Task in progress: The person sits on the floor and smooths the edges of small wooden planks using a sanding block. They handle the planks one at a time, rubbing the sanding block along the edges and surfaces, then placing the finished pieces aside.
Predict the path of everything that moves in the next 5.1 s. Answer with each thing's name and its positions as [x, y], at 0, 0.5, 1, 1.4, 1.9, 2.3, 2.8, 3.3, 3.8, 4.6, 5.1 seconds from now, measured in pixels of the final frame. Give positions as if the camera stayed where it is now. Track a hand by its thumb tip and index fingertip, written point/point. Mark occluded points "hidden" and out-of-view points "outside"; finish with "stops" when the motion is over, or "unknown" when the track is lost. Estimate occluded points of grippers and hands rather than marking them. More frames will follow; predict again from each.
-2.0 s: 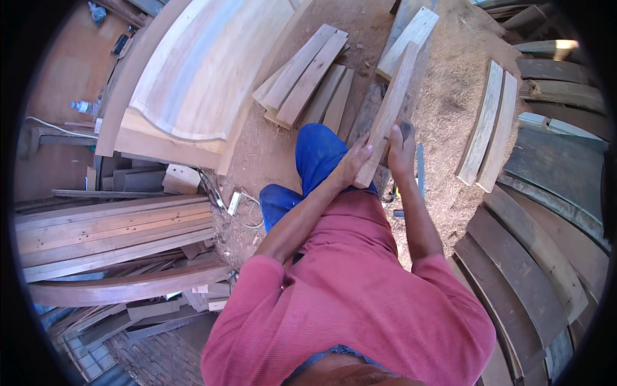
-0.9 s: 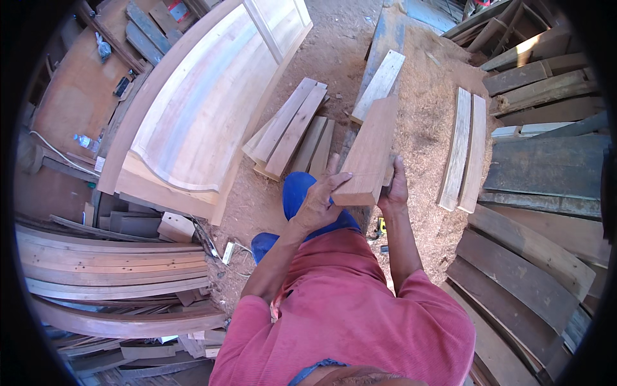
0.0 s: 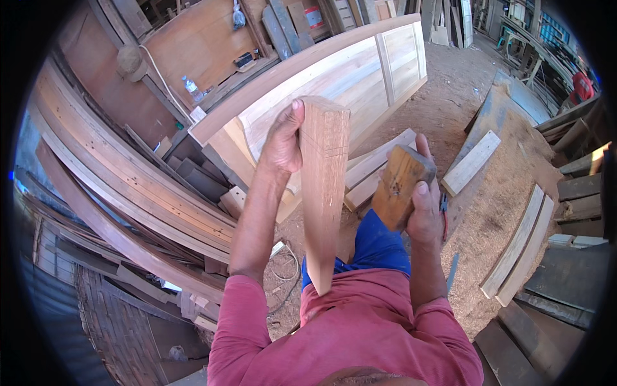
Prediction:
reddish wooden plank: [323, 188] [336, 201] [342, 199] [328, 192] [339, 211] [338, 204] [368, 213] [375, 214] [490, 186] [486, 195] [486, 195]
wooden sanding block: [402, 185] [352, 172] [368, 112] [349, 165] [361, 160] [360, 247] hidden hidden hidden [430, 217] [395, 233]
left hand: [293, 101]/[317, 100] [306, 142]/[332, 132] [339, 166]/[332, 128] [328, 200]/[306, 137] [338, 226]/[327, 167] [335, 231]/[324, 166] [369, 268]/[376, 252] [379, 267]/[391, 250] [462, 221]/[494, 215] [384, 255]/[385, 231] [393, 241]/[386, 217]
right hand: [420, 183]/[416, 142] [340, 185]/[363, 139] [366, 92]/[375, 70] [352, 137]/[349, 112] [360, 134]/[351, 132] [364, 223]/[350, 232] [386, 211]/[364, 211] [396, 214]/[374, 211] [499, 217]/[489, 210] [431, 205]/[432, 201] [397, 218]/[401, 213]

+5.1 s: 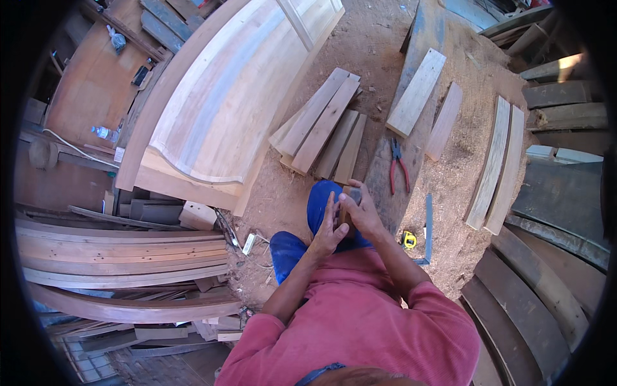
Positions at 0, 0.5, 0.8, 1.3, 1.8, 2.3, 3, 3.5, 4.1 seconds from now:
pale wooden plank: [416, 93] [418, 88] [419, 83] [415, 112] [381, 180] [387, 169] [384, 167] [384, 184] [368, 179]
wooden sanding block: [347, 210] [326, 208] [327, 209] [327, 206] [315, 210] [351, 220] [368, 215] [405, 203] [388, 203]
left hand: [346, 223]/[331, 193] [325, 214]/[335, 206] [326, 214]/[338, 208] [324, 209]/[338, 205] [308, 217]/[327, 202] [344, 231]/[358, 216] [374, 240]/[358, 209] [355, 218]/[352, 207] [369, 208]/[369, 186]
right hand: [342, 195]/[347, 182] [384, 127]/[404, 119] [384, 116]/[410, 108] [407, 147]/[411, 132] [361, 232]/[371, 209] [379, 222]/[381, 204] [379, 212]/[365, 202] [426, 199]/[404, 184] [416, 198]/[395, 176]

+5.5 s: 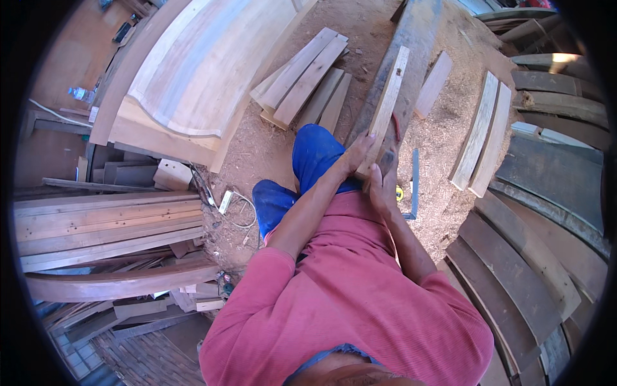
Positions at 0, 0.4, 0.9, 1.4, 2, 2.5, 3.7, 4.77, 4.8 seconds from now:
pale wooden plank: [385, 111] [387, 114] [385, 108] [377, 119] [378, 120] [373, 128] [414, 132] [422, 129] [423, 128]
wooden sanding block: [384, 166] [392, 146] [383, 143] [372, 171] [407, 147] [379, 173] [432, 176] [448, 184] [450, 183]
left hand: [372, 135]/[377, 134] [373, 135]/[384, 139] [368, 133]/[381, 140] [357, 152]/[365, 144] [375, 128]/[389, 125] [357, 143]/[370, 128] [379, 196]/[411, 145] [417, 177]/[427, 76] [417, 179]/[427, 77]
right hand: [375, 167]/[392, 147] [380, 147]/[399, 129] [373, 143]/[396, 126] [362, 171]/[384, 154] [418, 138]/[415, 118] [378, 167]/[392, 145] [433, 178]/[446, 154] [463, 188]/[469, 155] [466, 189]/[471, 153]

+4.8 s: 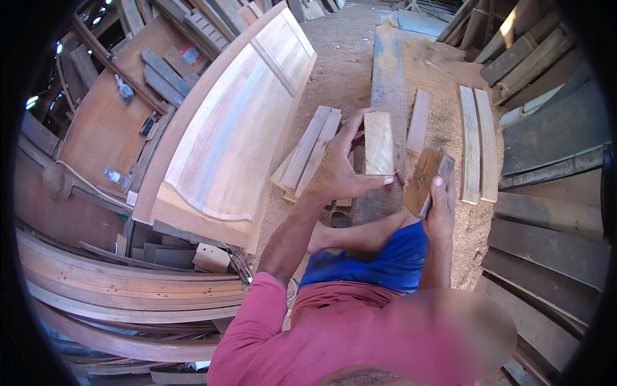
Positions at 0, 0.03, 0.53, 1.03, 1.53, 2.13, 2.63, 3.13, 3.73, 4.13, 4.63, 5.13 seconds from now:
pale wooden plank: [378, 145] [378, 144] [412, 140] [421, 124] [422, 134] [361, 110] [317, 201] [322, 207] [320, 206] [324, 206] [323, 207] [329, 206]
wooden sanding block: [428, 181] [428, 179] [438, 152] [447, 113] [445, 89] [429, 145] [361, 164] [341, 162] [344, 137] [346, 170] [377, 136] [355, 165]
left hand: [389, 180]/[368, 109] [389, 182]/[368, 109] [423, 182]/[392, 99] [432, 164]/[406, 86] [433, 178]/[410, 91] [371, 97]/[341, 34] [327, 111]/[335, 108] [304, 130]/[328, 124] [307, 133]/[327, 128] [310, 133]/[331, 129] [304, 135]/[328, 125] [317, 135]/[337, 127]
right hand: [436, 177]/[439, 152] [437, 175]/[439, 150] [430, 155]/[448, 115] [440, 111]/[456, 83] [442, 73]/[448, 59] [435, 137]/[440, 105] [355, 173]/[374, 125] [327, 174]/[350, 140] [332, 145]/[356, 116] [337, 175]/[358, 145] [380, 124]/[389, 101] [345, 170]/[365, 139]

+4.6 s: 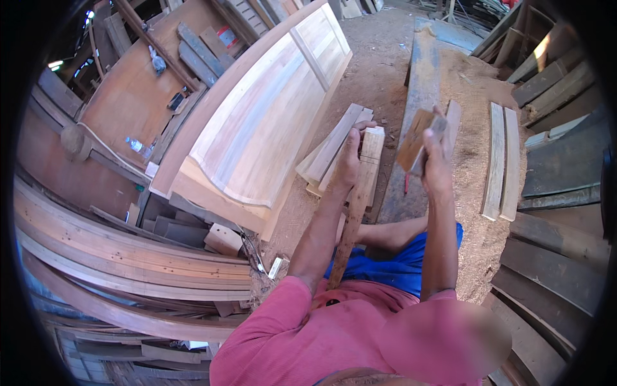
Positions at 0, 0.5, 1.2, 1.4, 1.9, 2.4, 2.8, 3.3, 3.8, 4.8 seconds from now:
pale wooden plank: [358, 203] [363, 203] [352, 202] [355, 202] [355, 202] [351, 202] [360, 203] [351, 201] [335, 199] [344, 203]
wooden sanding block: [420, 141] [396, 166] [387, 138] [389, 111] [384, 161] [378, 160] [407, 112] [399, 170] [381, 206] [380, 233]
left hand: [350, 129]/[373, 123] [362, 131]/[381, 127] [347, 130]/[364, 125] [349, 135]/[366, 125] [344, 131]/[366, 123] [341, 131]/[361, 125] [350, 132]/[374, 123] [343, 132]/[361, 124] [315, 159]/[346, 148] [327, 195]/[350, 166]
right hand: [425, 130]/[434, 109] [386, 169]/[408, 142] [380, 138]/[395, 117] [388, 108]/[401, 89] [375, 164]/[395, 134] [370, 161]/[387, 135] [402, 98]/[414, 80] [401, 156]/[407, 136] [384, 193]/[386, 175] [384, 220]/[381, 211]

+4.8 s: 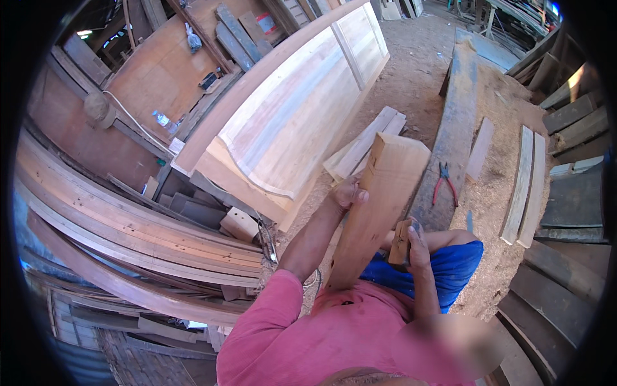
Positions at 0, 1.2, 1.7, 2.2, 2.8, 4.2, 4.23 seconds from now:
pale wooden plank: [376, 207] [377, 216] [389, 216] [382, 216] [374, 216] [363, 203] [363, 202]
wooden sanding block: [403, 241] [427, 151] [448, 134] [430, 171] [413, 176] [386, 169] [385, 166]
left hand: [362, 198]/[385, 170] [398, 154]/[402, 135] [410, 164]/[407, 133] [404, 162]/[395, 130] [394, 157]/[390, 132] [369, 228]/[349, 175] [368, 227]/[350, 175]
right hand: [409, 228]/[406, 218] [420, 153]/[442, 126] [449, 124]/[454, 111] [430, 169]/[447, 141] [408, 177]/[426, 149] [378, 182]/[387, 153] [378, 179]/[386, 152]

